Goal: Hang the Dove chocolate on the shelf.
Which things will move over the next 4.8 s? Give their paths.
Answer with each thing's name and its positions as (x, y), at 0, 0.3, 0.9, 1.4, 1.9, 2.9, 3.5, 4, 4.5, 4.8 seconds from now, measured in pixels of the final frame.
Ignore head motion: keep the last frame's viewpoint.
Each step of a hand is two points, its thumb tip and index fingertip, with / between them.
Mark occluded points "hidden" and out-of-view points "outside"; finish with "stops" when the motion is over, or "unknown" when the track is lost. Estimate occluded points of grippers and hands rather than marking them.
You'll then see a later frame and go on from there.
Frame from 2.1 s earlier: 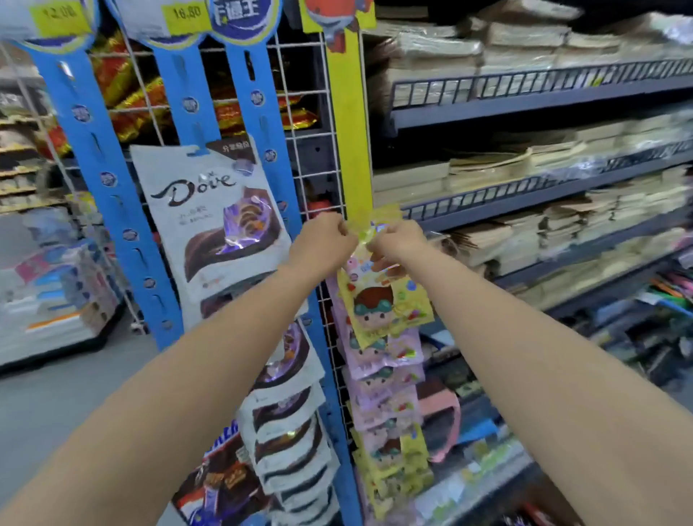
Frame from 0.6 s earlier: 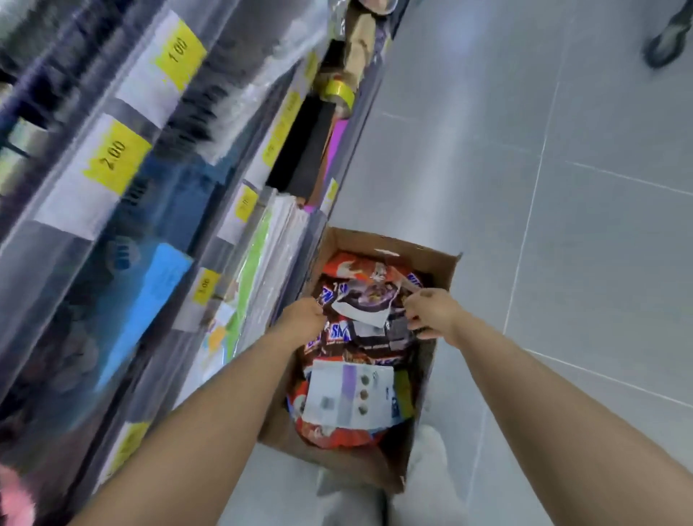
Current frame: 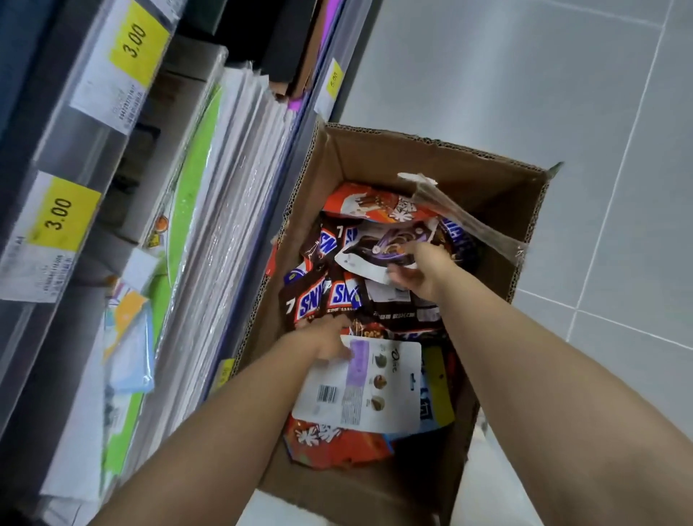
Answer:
white Dove chocolate bag: (360, 385) (358, 399) (194, 299) hidden hidden hidden hidden hidden hidden hidden
white Dove chocolate bag: (381, 249) (390, 267) (393, 234) hidden hidden hidden hidden hidden hidden hidden
left hand: (353, 350)/(348, 324) (352, 389)/(323, 372) (214, 317)/(171, 365) unknown
right hand: (399, 251)/(399, 254) (390, 259)/(406, 271) (385, 180)/(407, 208) unknown

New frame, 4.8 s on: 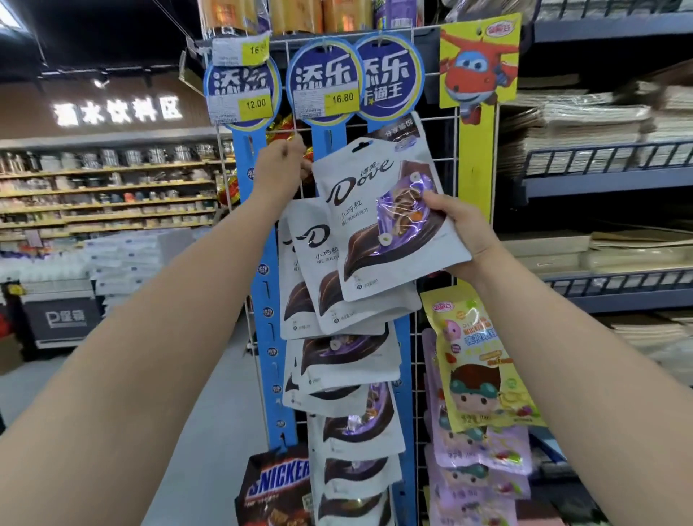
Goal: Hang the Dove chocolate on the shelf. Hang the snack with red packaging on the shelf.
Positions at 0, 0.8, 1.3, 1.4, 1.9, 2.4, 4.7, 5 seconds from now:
white Dove chocolate bag: (390, 208) (341, 194) (352, 191) (352, 188) (347, 218) (337, 214) hidden hidden
left hand: (303, 138)/(308, 158) (320, 124)/(324, 135) (319, 122)/(311, 120) (320, 122)/(312, 122) (319, 145)/(313, 129) (467, 281)/(470, 292) outside outside
right hand: (418, 196)/(404, 202) (367, 199)/(369, 212) (379, 187)/(388, 203) (381, 182)/(390, 199) (374, 223)/(385, 230) (470, 299)/(478, 305) outside outside

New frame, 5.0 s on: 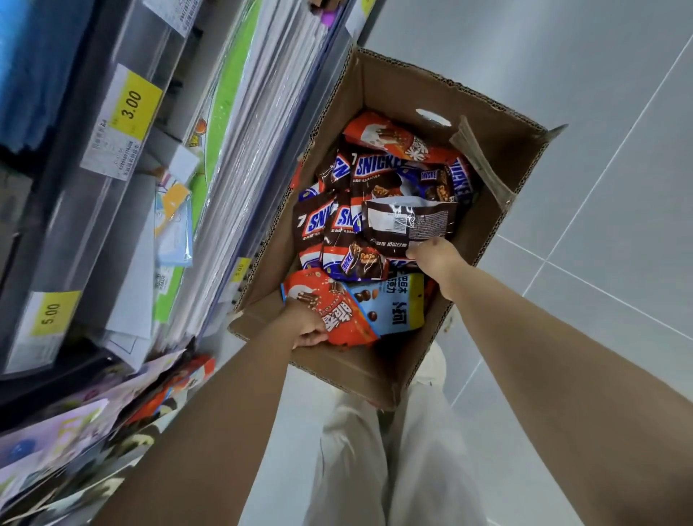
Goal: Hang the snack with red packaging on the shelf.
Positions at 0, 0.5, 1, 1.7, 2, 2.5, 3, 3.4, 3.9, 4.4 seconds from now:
red snack bag: (328, 308) (385, 252) (485, 159) (519, 116) outside hidden hidden hidden hidden hidden
red snack bag: (395, 139) (395, 139) (400, 132) (415, 163) (361, 144) hidden hidden hidden hidden hidden
left hand: (322, 327)/(307, 305) (375, 237)/(420, 174) (384, 169)/(384, 141) (412, 125)/(373, 149) (354, 148)/(328, 158) unknown
right hand: (412, 251)/(418, 250) (388, 265)/(387, 194) (514, 137)/(504, 149) (523, 102)/(528, 106) outside unknown

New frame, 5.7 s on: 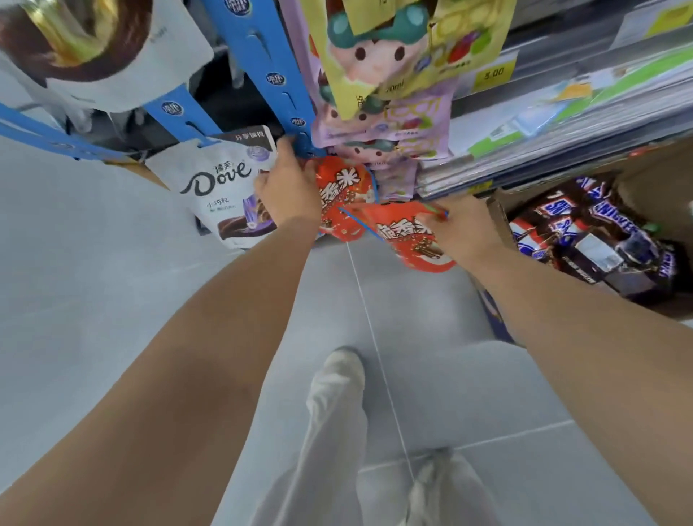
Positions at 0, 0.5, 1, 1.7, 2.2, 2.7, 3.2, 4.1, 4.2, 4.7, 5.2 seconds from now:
red snack bag: (406, 233) (401, 221) (395, 224) (389, 217) (380, 223) (357, 238) (327, 174) (331, 167) (331, 168) (338, 189) (334, 197)
red snack bag: (342, 195) (338, 188) (341, 186) (349, 186) (340, 200) (321, 202) stops
left hand: (302, 159)/(292, 140) (289, 123)/(297, 125) (302, 122)/(307, 125) (322, 121)/(322, 128) (327, 137)/(301, 147) (324, 197)/(322, 186) (279, 106)/(279, 104) (291, 86)/(293, 86) (294, 95)/(293, 97) (300, 123)/(254, 110) (382, 166)/(345, 171)
right hand: (423, 212)/(427, 231) (413, 193)/(413, 202) (406, 194)/(407, 202) (400, 189)/(400, 194) (385, 197)/(387, 203) (344, 204)/(353, 209) (332, 136)/(348, 154) (338, 133)/(353, 164) (341, 129)/(358, 163) (348, 146)/(351, 178) (466, 142)/(461, 151)

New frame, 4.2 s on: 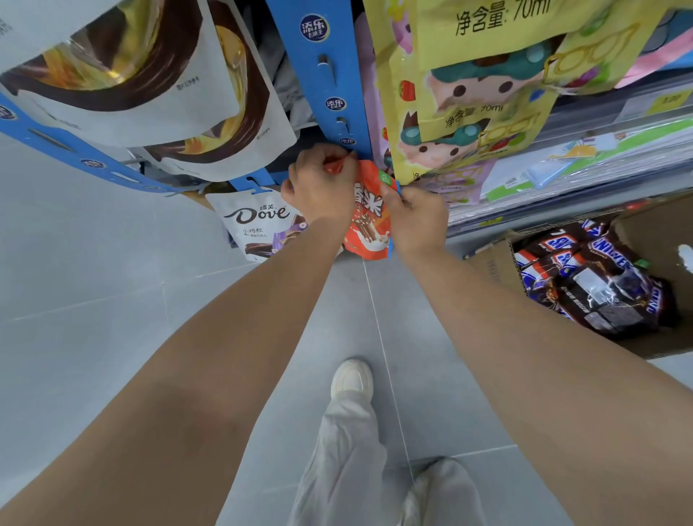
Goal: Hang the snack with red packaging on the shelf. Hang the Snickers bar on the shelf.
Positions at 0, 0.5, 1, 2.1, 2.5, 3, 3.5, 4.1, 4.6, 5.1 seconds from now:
red snack bag: (367, 209) (370, 225) (347, 228) stops
blue almond chocolate bag: hidden hidden hidden (583, 331) (583, 331) (542, 329) (567, 320) (620, 298) (622, 307) (589, 315)
left hand: (347, 156)/(345, 156) (348, 176)/(308, 161) (424, 232)/(391, 228) outside/(685, 229) (564, 296)/(545, 286) (521, 310)/(507, 303) (548, 295)/(551, 298) (590, 304)/(590, 298) (574, 266)/(549, 235) (575, 254)/(555, 239)
right hand: (384, 186)/(399, 218) (387, 197)/(386, 222) (496, 226)/(488, 225) outside (681, 323)/(662, 317) (635, 331)/(619, 328) (640, 330)/(625, 335) (666, 319)/(672, 318) (676, 324)/(678, 307) (661, 321)/(651, 318)

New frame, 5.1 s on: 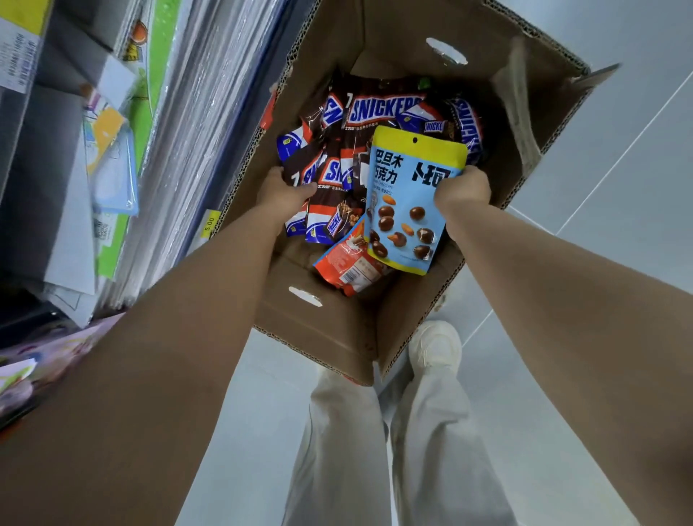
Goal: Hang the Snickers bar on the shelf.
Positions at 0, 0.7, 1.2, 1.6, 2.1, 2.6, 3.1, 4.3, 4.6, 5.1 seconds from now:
blue almond chocolate bag: (412, 201) (398, 193) (401, 158) (401, 158) (401, 158) (401, 158) (401, 158) (401, 158) (401, 158) hidden
brown Snickers bag: (305, 179) (301, 186) (332, 250) (358, 233) (405, 181) hidden hidden hidden hidden hidden
brown Snickers bag: (316, 121) (316, 121) (316, 121) (314, 124) (295, 125) hidden hidden hidden hidden hidden
left hand: (313, 183)/(290, 174) (279, 197)/(287, 199) (291, 206)/(302, 208) (318, 134)/(305, 153) (263, 155)/(273, 150) unknown
right hand: (448, 184)/(444, 179) (385, 196)/(422, 131) (350, 247)/(360, 214) (379, 226)/(382, 211) (415, 188)/(422, 192) unknown

